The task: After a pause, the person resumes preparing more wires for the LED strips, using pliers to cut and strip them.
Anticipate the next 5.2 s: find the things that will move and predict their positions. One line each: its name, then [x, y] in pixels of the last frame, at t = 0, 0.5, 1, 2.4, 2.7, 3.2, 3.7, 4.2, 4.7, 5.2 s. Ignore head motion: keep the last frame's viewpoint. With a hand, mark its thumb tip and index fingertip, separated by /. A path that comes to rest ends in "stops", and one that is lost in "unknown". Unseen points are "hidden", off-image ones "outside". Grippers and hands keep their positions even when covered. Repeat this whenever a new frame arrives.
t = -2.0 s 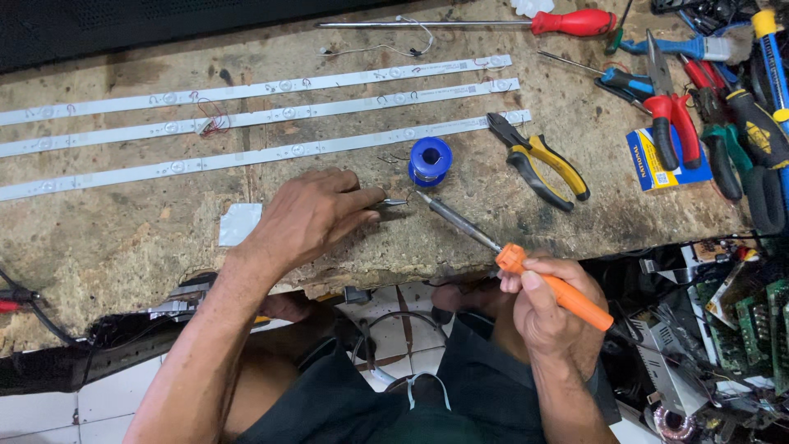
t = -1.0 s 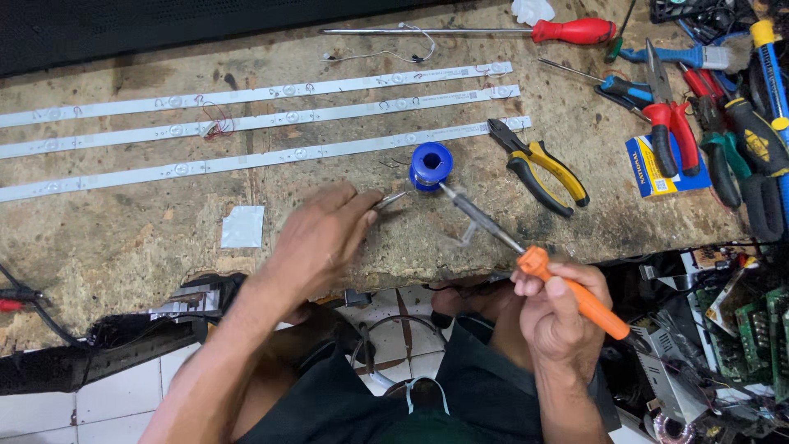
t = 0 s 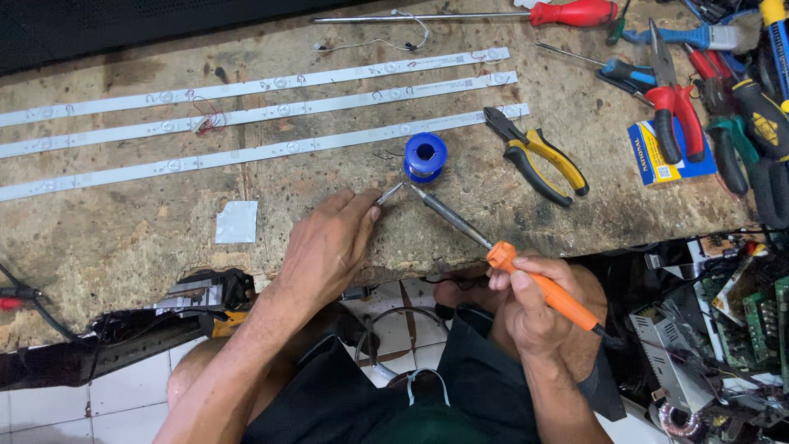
orange soldering iron: [502, 257] [505, 257] [501, 257] [499, 258] [515, 263] [633, 246] [550, 270] [509, 259] [500, 258] [497, 256]
left hand: [376, 209]/[382, 200] [376, 210]/[380, 200] [376, 207]/[381, 199] [377, 207]/[384, 198] [376, 206]/[383, 197] [371, 212]/[388, 198] [384, 227]/[396, 184] [385, 218]/[398, 184] [385, 214]/[397, 182] [386, 212]/[401, 177]
right hand: [517, 277]/[519, 263] [513, 281]/[517, 267] [511, 280]/[512, 265] [508, 276]/[511, 265] [523, 280]/[525, 269] [662, 258]/[654, 244] [573, 287]/[570, 271] [521, 280]/[523, 266] [514, 276]/[518, 262] [509, 275]/[514, 260]

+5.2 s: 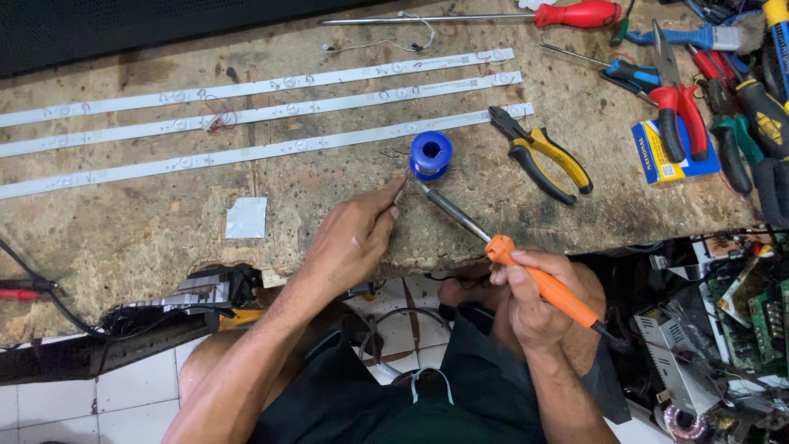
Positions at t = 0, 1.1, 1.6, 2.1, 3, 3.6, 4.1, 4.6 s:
orange soldering iron: [501, 249] outside outside stops
yellow and black cutting pliers: [534, 146] [534, 146] [534, 146] [518, 191] [430, 214] [438, 208] [452, 203] [449, 207]
small dark-handled pliers: [398, 197] [388, 193] [375, 206] [374, 213] [382, 217] [377, 218] [372, 232] [377, 234]
left hand: [392, 207]/[407, 174] [385, 199]/[394, 165] [382, 191]/[390, 163] [377, 177]/[388, 158] [388, 181]/[396, 154] [385, 182]/[396, 154] [388, 193]/[403, 166] [395, 201]/[412, 178]
right hand: [513, 271]/[518, 257] outside outside/[704, 13] [530, 181]/[521, 196] [422, 229]/[428, 238] [432, 226]/[449, 252] [456, 219]/[476, 232] [459, 229]/[479, 229]

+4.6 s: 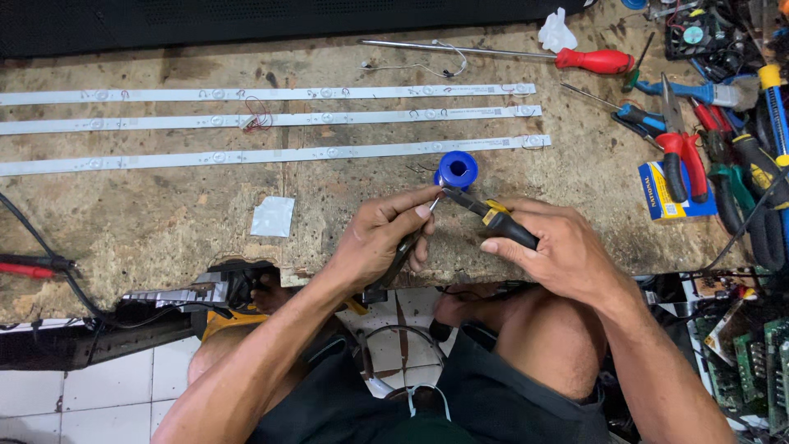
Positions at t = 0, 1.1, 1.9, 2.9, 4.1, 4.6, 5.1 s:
orange soldering iron: outside outside outside outside outside outside [781, 196]
yellow and black cutting pliers: [494, 217] [565, 193] stops
small dark-handled pliers: [409, 241] [395, 228] [389, 225] [344, 219] stops
short thin wire piece: hidden hidden [420, 177] [432, 210] hidden hidden hidden
left hand: [425, 212]/[441, 192] [411, 197]/[422, 182] [409, 192]/[422, 177] [429, 208]/[438, 201] [405, 145]/[403, 147] [411, 143]/[412, 146] [411, 148]/[417, 131]
right hand: [484, 243]/[503, 245] [503, 185]/[516, 169] [425, 187]/[424, 185] [434, 210]/[434, 212] outside/[763, 74] outside/[761, 23] outside

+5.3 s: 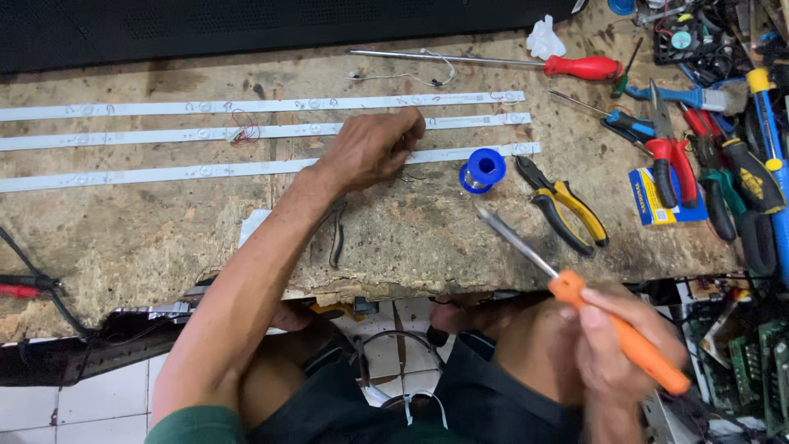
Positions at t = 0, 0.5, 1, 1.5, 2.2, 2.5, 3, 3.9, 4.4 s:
orange soldering iron: [568, 287] [487, 185] [463, 142] [456, 151] [461, 148] [510, 214] [473, 220] [461, 214] [461, 214]
left hand: [403, 153]/[411, 141] [410, 158]/[425, 132] [423, 169]/[437, 141] [429, 148]/[426, 178] [421, 164]/[424, 163] [405, 149]/[409, 150] stops
right hand: [584, 317]/[590, 299] [463, 219]/[482, 204] [439, 175]/[454, 158] [443, 178]/[446, 169] [445, 179]/[447, 166] [525, 246]/[529, 227] [489, 237]/[493, 229] [479, 231]/[485, 225] [477, 231]/[481, 224]

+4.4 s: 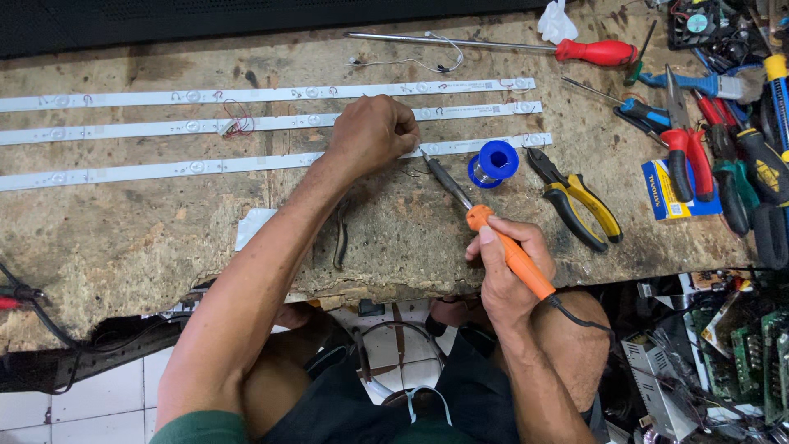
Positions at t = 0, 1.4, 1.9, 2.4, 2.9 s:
orange soldering iron: [480, 218] [478, 220] [490, 226] stops
right hand: [487, 229]/[491, 222] [487, 231]/[491, 224] [501, 241]/[506, 232] [506, 244]/[510, 233] [508, 248]/[513, 235]

